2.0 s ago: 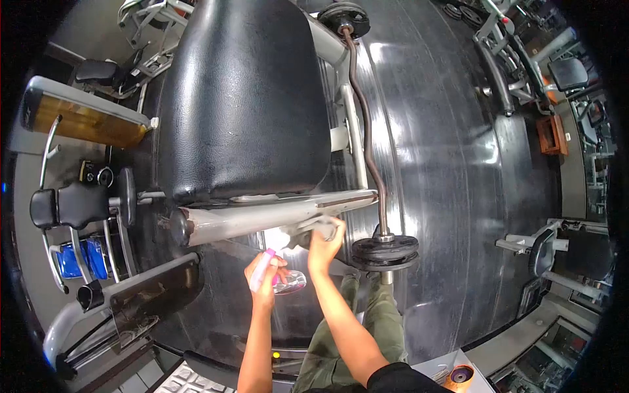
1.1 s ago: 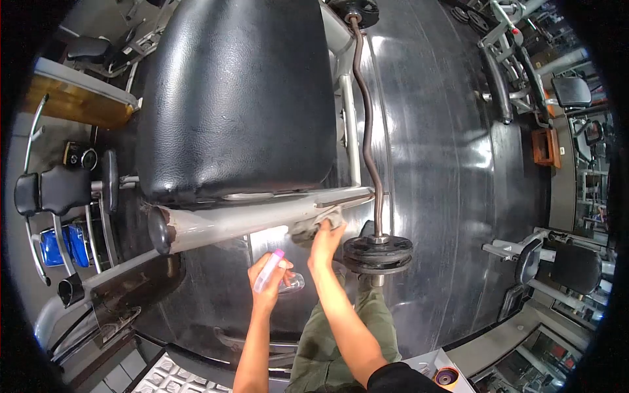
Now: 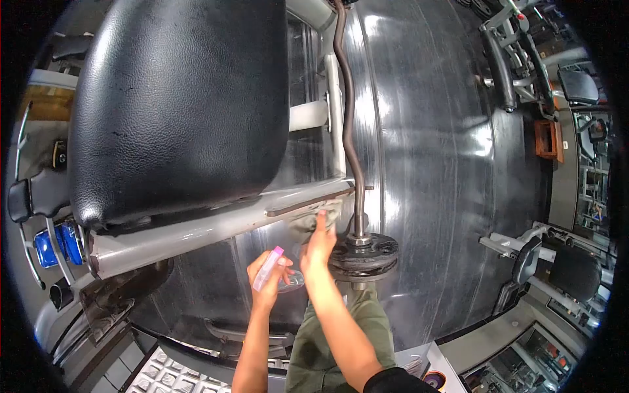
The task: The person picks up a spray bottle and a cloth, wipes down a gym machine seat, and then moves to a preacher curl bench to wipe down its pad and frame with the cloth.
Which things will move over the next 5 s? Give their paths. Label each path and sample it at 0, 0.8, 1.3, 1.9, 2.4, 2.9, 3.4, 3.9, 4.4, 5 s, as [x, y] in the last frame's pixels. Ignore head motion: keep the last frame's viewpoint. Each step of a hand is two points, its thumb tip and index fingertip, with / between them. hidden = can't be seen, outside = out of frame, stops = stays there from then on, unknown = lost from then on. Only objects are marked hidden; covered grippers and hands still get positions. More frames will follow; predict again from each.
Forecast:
clear spray bottle with pink nozzle: [279, 275] [265, 287] [286, 307] [377, 348] [469, 330] [474, 238] [395, 184] [357, 193] [365, 211] [341, 226]
gray cleaning cloth: [314, 220] [324, 217] [321, 242] [374, 194] [448, 201] [426, 132] [377, 121] [342, 141] [290, 183] [286, 190]
left hand: [284, 260]/[287, 264] [266, 271]/[270, 273] [282, 288]/[287, 291] [360, 338]/[365, 335] [462, 330]/[462, 325] [459, 232]/[462, 231] [371, 184]/[384, 185] [334, 192]/[350, 195] [336, 213]/[343, 209] [314, 230]/[310, 224]
right hand: [322, 212]/[325, 206] [338, 202]/[328, 198] [331, 225]/[315, 229] [378, 202]/[357, 185] [459, 195]/[432, 178] [426, 115]/[395, 111] [382, 109]/[361, 111] [342, 140]/[323, 131] [284, 189]/[278, 184] [265, 191]/[261, 186]

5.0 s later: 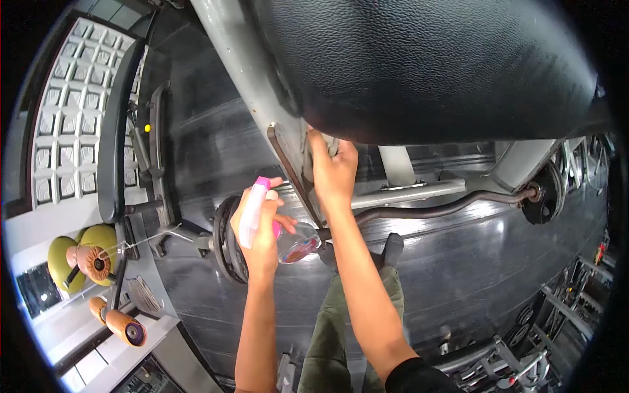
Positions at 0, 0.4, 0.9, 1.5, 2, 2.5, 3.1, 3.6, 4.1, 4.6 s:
clear spray bottle with pink nozzle: [278, 228] [290, 241] [292, 243] [295, 245] [296, 248] [343, 287] [514, 215] [516, 195] [502, 199] [500, 195]
gray cleaning cloth: [316, 153] [332, 172] [335, 186] [333, 184] [337, 190] [396, 259] [518, 246] [547, 180] [523, 166] [522, 171]
left hand: [269, 195]/[277, 188] [290, 216]/[298, 214] [295, 215]/[301, 213] [302, 224]/[299, 197] [302, 231]/[307, 226] [352, 266]/[355, 264] [525, 194]/[521, 199] [527, 177]/[522, 180] [510, 184]/[508, 187] [511, 179]/[504, 182]
right hand: [312, 128]/[318, 122] [327, 169]/[330, 167] [335, 186]/[341, 180] [333, 190]/[337, 184] [335, 197]/[339, 187] [409, 248]/[407, 236] [531, 243]/[527, 234] [542, 193]/[552, 175] [530, 163]/[530, 158] [522, 138]/[521, 136]

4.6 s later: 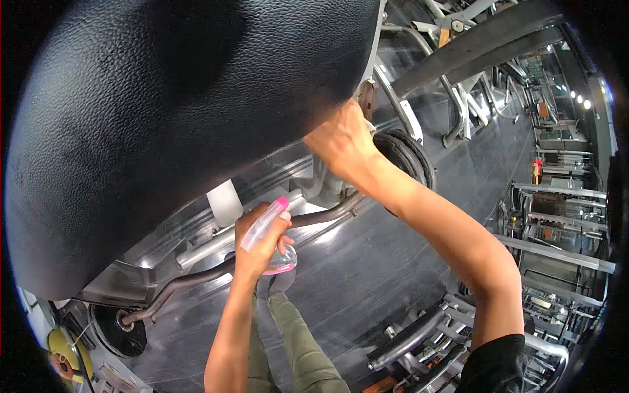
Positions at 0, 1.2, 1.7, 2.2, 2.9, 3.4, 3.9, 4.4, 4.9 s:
clear spray bottle with pink nozzle: [272, 242] [261, 245] [267, 243] [265, 257] [296, 380] [472, 333] [547, 288] [538, 76] outside
gray cleaning cloth: [325, 182] [314, 175] [319, 164] [350, 166] [433, 291] [517, 258] [540, 184] [516, 79] [451, 13]
left hand: [284, 214]/[285, 216] [272, 219]/[272, 220] [278, 216]/[278, 217] [278, 230]/[279, 233] [332, 345]/[336, 332] [517, 283]/[504, 256] [581, 225]/[562, 237] outside/[515, 15] outside
right hand: [311, 135]/[312, 133] [313, 190]/[315, 185] [299, 179]/[302, 172] [357, 180]/[344, 158] [462, 265]/[465, 247] [540, 223]/[531, 214] [548, 168]/[542, 140] [521, 56]/[494, 32] outside

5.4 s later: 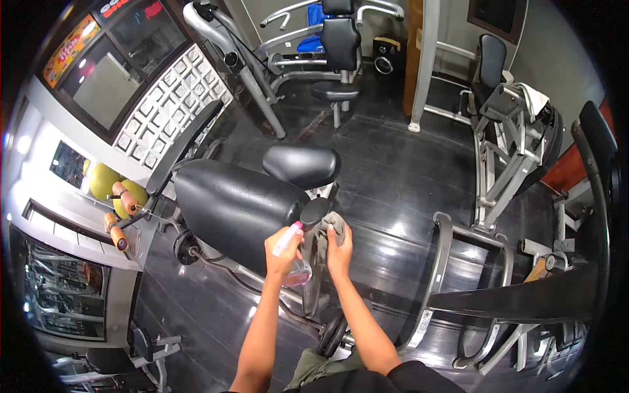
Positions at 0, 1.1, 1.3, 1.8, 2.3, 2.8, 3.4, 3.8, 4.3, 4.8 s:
clear spray bottle with pink nozzle: [294, 258] [289, 254] [288, 255] [286, 257] [285, 274] [284, 271] [284, 272] [287, 286] [293, 283] [294, 284]
gray cleaning cloth: [330, 233] [325, 244] [324, 252] [325, 261] [324, 270] [322, 265] [320, 278] [323, 267] [327, 268] [326, 280]
left hand: [301, 233]/[303, 238] [290, 234]/[295, 242] [290, 236]/[294, 244] [289, 237]/[293, 246] [298, 261]/[299, 265] [298, 259]/[299, 265] [296, 259]/[297, 265] [300, 274]/[300, 279] [306, 276]/[303, 281] [307, 278]/[303, 280]
right hand: [331, 226]/[336, 221] [320, 238]/[327, 235] [322, 249]/[328, 245] [322, 258]/[328, 257] [321, 267]/[326, 264] [322, 262]/[329, 257] [317, 275]/[325, 272] [322, 264]/[328, 262] [326, 268]/[329, 266] [326, 279]/[330, 278]

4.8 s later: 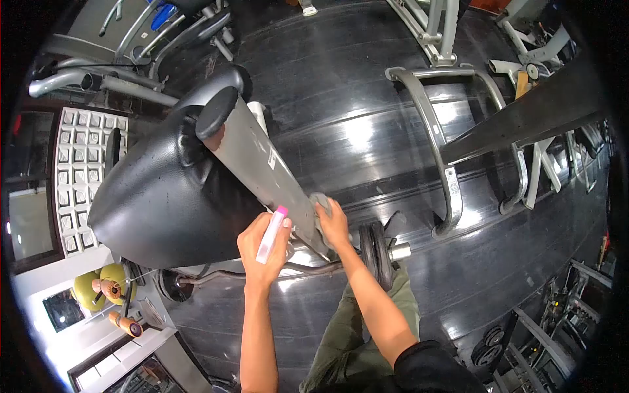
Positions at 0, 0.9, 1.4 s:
clear spray bottle with pink nozzle: [276, 242] [299, 256] [300, 259]
gray cleaning cloth: [319, 205] [331, 234] [334, 237]
left hand: [286, 221]/[285, 228] [306, 241]/[308, 244] [305, 241]/[307, 243]
right hand: [318, 204]/[322, 199] [328, 240]/[330, 235] [331, 238]/[341, 237]

